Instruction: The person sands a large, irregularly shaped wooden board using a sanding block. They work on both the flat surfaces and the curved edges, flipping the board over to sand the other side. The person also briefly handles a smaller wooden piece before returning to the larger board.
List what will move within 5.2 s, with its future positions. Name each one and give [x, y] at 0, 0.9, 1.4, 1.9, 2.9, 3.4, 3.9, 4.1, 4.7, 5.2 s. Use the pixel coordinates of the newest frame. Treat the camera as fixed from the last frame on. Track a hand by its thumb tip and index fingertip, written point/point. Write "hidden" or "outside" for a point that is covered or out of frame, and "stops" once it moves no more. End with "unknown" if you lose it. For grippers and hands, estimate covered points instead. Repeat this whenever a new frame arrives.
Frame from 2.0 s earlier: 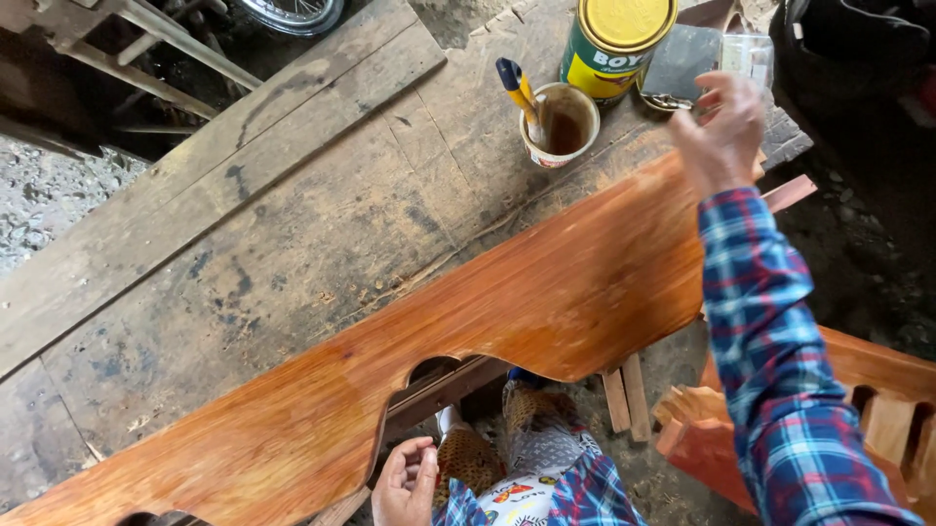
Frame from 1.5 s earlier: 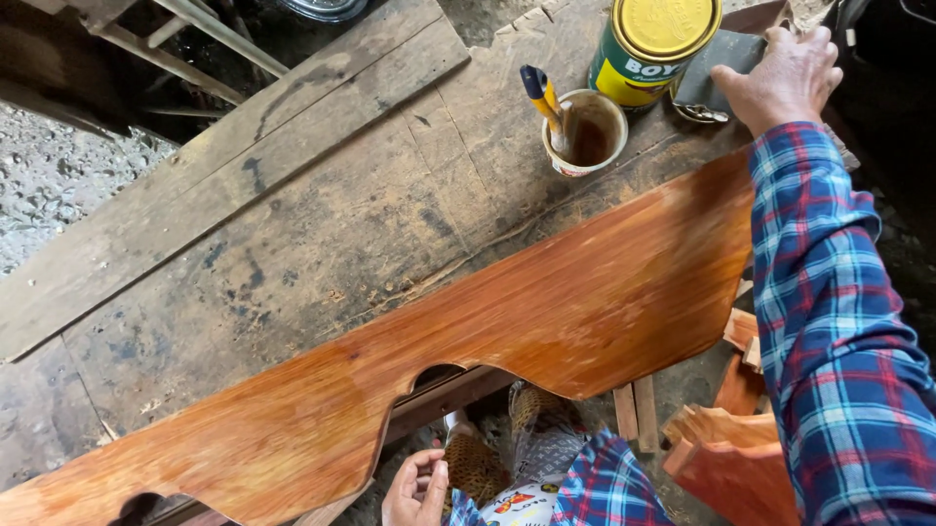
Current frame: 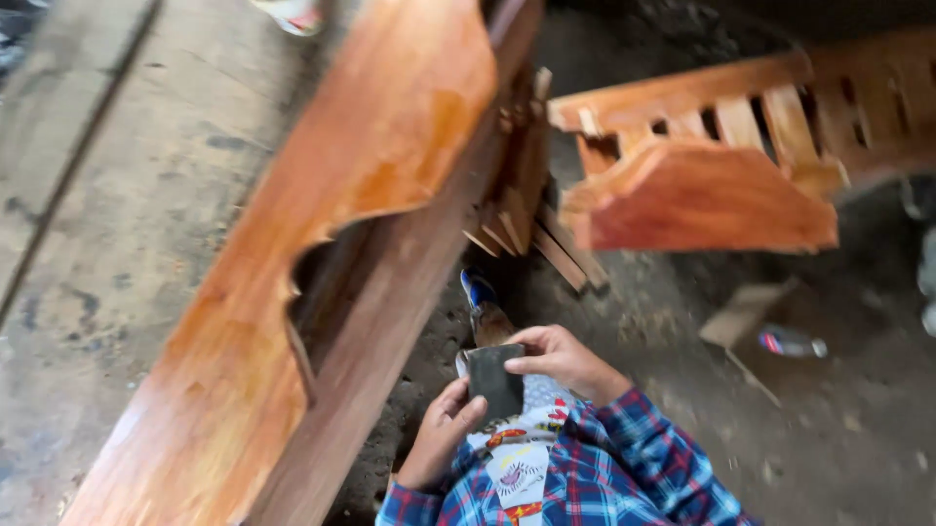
dark gray sanding block: [494, 380] [658, 294] [576, 213] [583, 209] [592, 237] [553, 341] outside outside outside outside
reddish arched wooden board: [709, 205] [709, 205] [713, 202] [690, 217] [726, 209] [685, 286] [515, 406] [475, 428] [398, 443] [388, 421]
left hand: [483, 399]/[489, 372] [633, 292]/[645, 293] [570, 215]/[566, 226] [574, 212]/[568, 223] [586, 238]/[581, 252] [550, 350]/[553, 347] outside outside outside outside
right hand: [507, 367]/[496, 354] [713, 318]/[715, 280] [852, 224]/[862, 227] [839, 198]/[824, 213] unknown

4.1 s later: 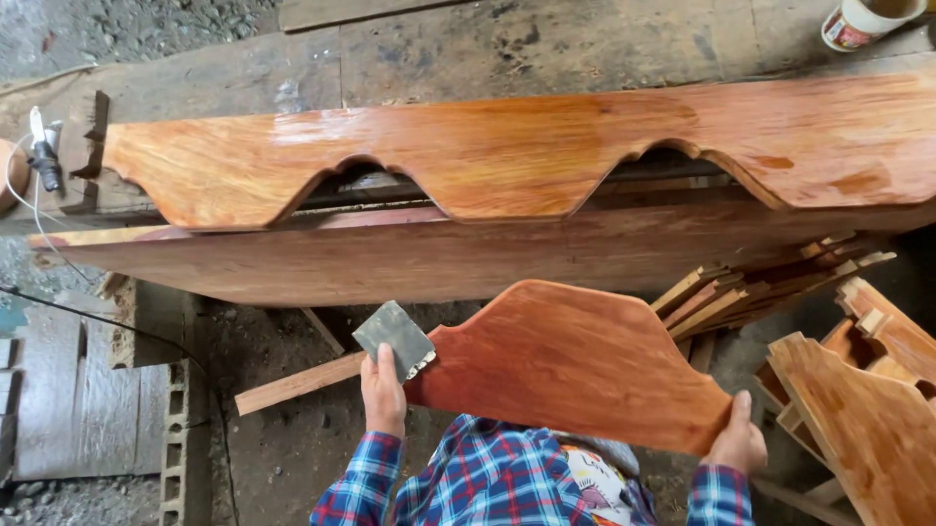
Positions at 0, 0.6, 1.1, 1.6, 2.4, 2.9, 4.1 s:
dark gray sanding block: [393, 340] [343, 329] [367, 282] [398, 288] [573, 380] [681, 477] [749, 403]
reddish arched wooden board: [567, 365] [534, 293] [575, 260] [594, 368] outside outside outside
left hand: [380, 347]/[391, 337] [330, 339]/[337, 330] [357, 285]/[358, 283] [388, 289]/[376, 294] [568, 379]/[567, 368] [681, 481]/[665, 467] [753, 407]/[720, 409]
right hand: [743, 393]/[728, 413] [722, 268]/[715, 296] [763, 244]/[752, 274] [770, 454]/[739, 468] outside outside outside

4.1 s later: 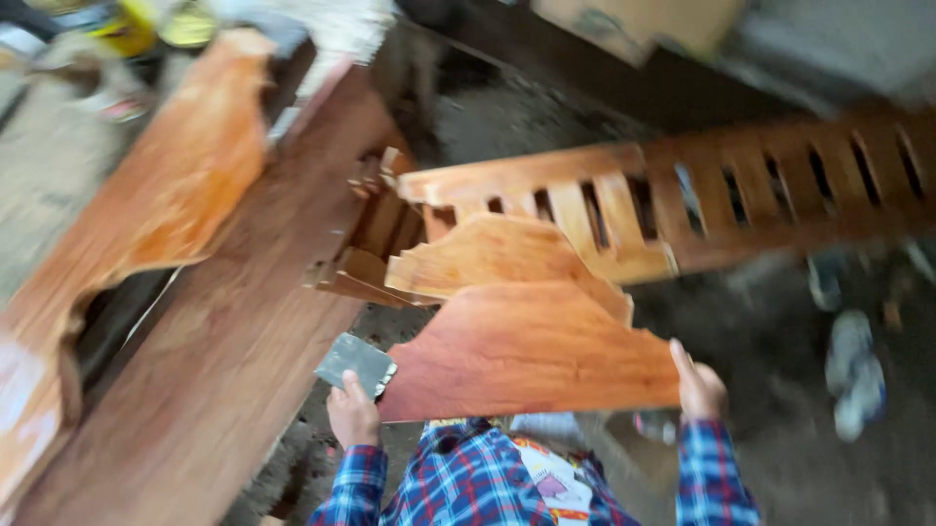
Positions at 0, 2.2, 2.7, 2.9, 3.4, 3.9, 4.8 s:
dark gray sanding block: [355, 365] outside outside outside outside outside outside
reddish arched wooden board: [529, 355] [393, 482] outside outside [12, 428] outside outside
left hand: [345, 374]/[352, 386] outside outside outside outside outside outside
right hand: [674, 342]/[670, 383] [438, 410]/[454, 386] [270, 484]/[283, 428] [239, 423]/[243, 395] [31, 293]/[58, 259] outside outside

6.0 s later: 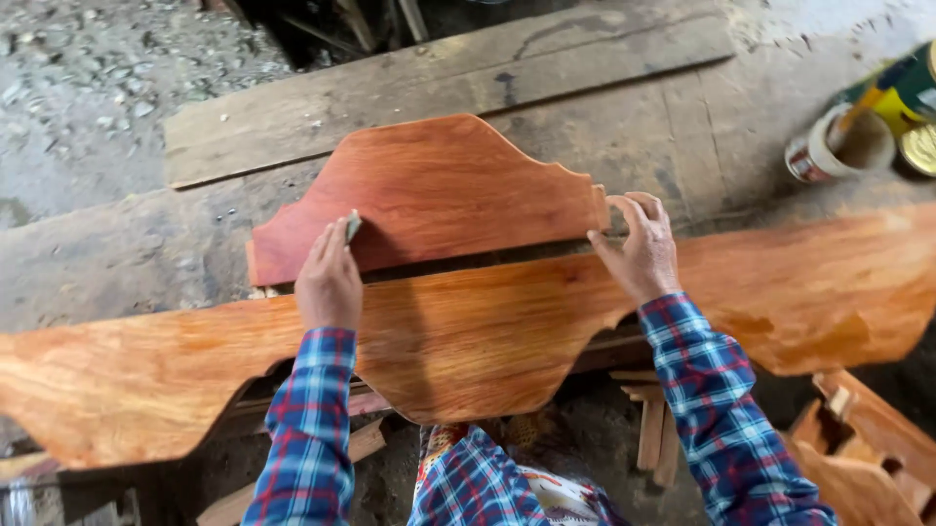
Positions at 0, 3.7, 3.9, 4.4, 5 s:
dark gray sanding block: [351, 228] [546, 242] [384, 236] [419, 225] [423, 221]
left hand: [344, 249]/[343, 219] [548, 252]/[558, 237] [395, 243]/[408, 248] [450, 230]/[434, 225] [441, 184]/[410, 194]
right hand: [593, 239]/[612, 202] [570, 174]/[559, 158] stops

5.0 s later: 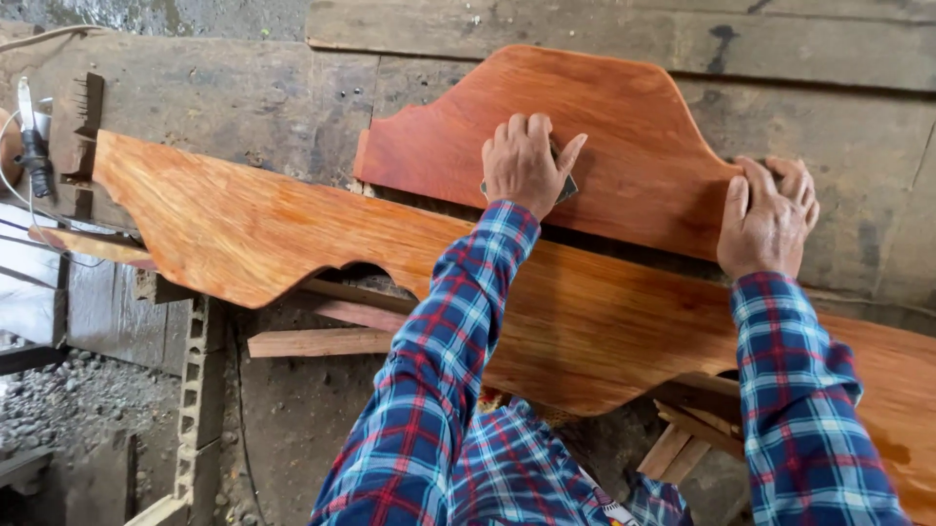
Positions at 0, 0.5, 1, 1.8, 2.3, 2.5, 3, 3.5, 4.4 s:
dark gray sanding block: [544, 172] [560, 193] [564, 194] [481, 172] [634, 216] [446, 156] [647, 228] [531, 206] [667, 216]
left hand: [583, 138]/[544, 137] [585, 147]/[544, 153] [593, 157]/[552, 161] [503, 126]/[480, 139] [665, 171]/[638, 191] [465, 113]/[450, 138] [670, 204]/[657, 216] [536, 176]/[519, 189] [675, 177]/[670, 182]
right hand: [737, 184]/[736, 165] [737, 185]/[739, 167] [736, 187]/[740, 168] [735, 185]/[737, 168] [731, 180]/[734, 165] [733, 179]/[743, 155] [734, 182]/[750, 151] [740, 183]/[755, 153] [743, 181]/[742, 167]

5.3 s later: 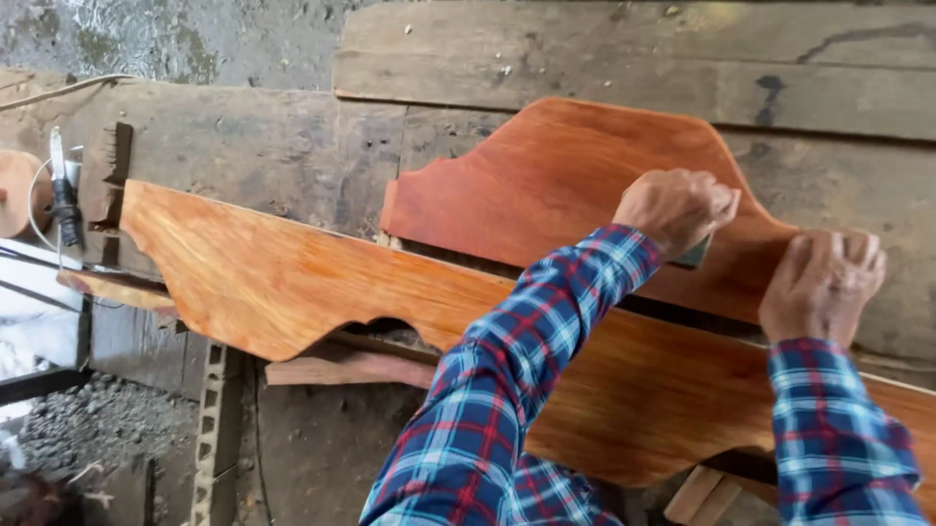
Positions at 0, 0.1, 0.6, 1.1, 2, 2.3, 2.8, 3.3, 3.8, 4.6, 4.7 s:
dark gray sanding block: [690, 245] [659, 238] [575, 259] [734, 287] [599, 267] [652, 283] [671, 281] [733, 280] [583, 241] [776, 273] [669, 232]
reddish arched wooden board: [597, 202] [601, 207] [612, 206] [633, 215] [649, 222] [654, 235] [637, 224] [643, 221] [620, 217] [628, 218] [629, 219]
left hand: [721, 201]/[700, 215] [684, 197]/[675, 203] [594, 212]/[571, 231] [785, 251]/[757, 252] [625, 241]/[605, 244] [665, 255]/[648, 257] [687, 245]/[668, 249] [764, 261]/[750, 249] [616, 204]/[587, 231] [805, 235]/[807, 230] [701, 208]/[710, 196]
right hand: [805, 245]/[804, 254] [812, 245]/[807, 258] [845, 250]/[844, 237] [868, 273]/[871, 244] [804, 343]/[821, 312] [807, 345]/[825, 316] [811, 344]/[833, 313] [805, 335]/[829, 308] [838, 296]/[821, 274] [850, 291]/[864, 258] [848, 291]/[860, 256]

